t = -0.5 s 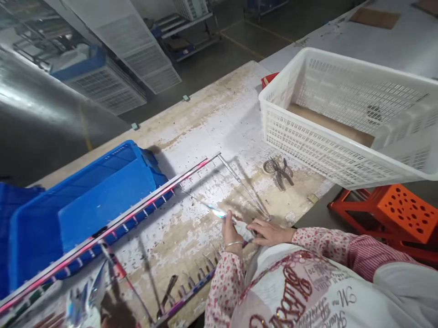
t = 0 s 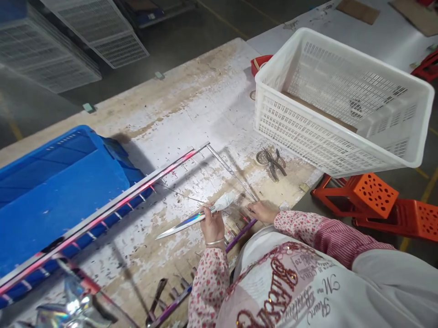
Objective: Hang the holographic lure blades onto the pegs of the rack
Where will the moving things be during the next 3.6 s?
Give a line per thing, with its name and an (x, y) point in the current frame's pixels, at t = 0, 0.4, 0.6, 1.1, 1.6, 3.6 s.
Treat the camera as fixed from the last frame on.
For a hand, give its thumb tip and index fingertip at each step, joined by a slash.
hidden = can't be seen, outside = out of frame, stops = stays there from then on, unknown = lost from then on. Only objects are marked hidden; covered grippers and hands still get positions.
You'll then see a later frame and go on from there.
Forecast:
pink and white metal peg rack: (113, 287) (113, 277) (112, 277) (112, 282) (96, 274) (138, 283)
holographic lure blade with white end: (200, 217) (222, 218) (223, 218) (225, 195) (220, 186) (185, 244)
left hand: (206, 207)/(208, 208) (231, 210)/(228, 212) (233, 209)/(230, 212) (241, 200)/(234, 200) (234, 189)/(235, 195) (215, 220)/(211, 216)
right hand: (251, 213)/(249, 213) (253, 213)/(249, 213) (252, 213)/(248, 213) (255, 213)/(254, 215) (207, 157)/(197, 150) (247, 188)/(249, 180)

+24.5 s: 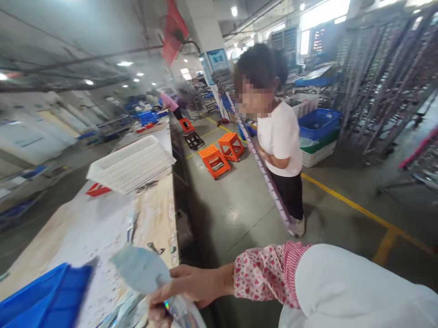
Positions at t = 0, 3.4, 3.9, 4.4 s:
bunch of holographic lure blades: (161, 290) (144, 212) (105, 247) (110, 276)
holographic lure blade with white end: hidden hidden (133, 215) (134, 224)

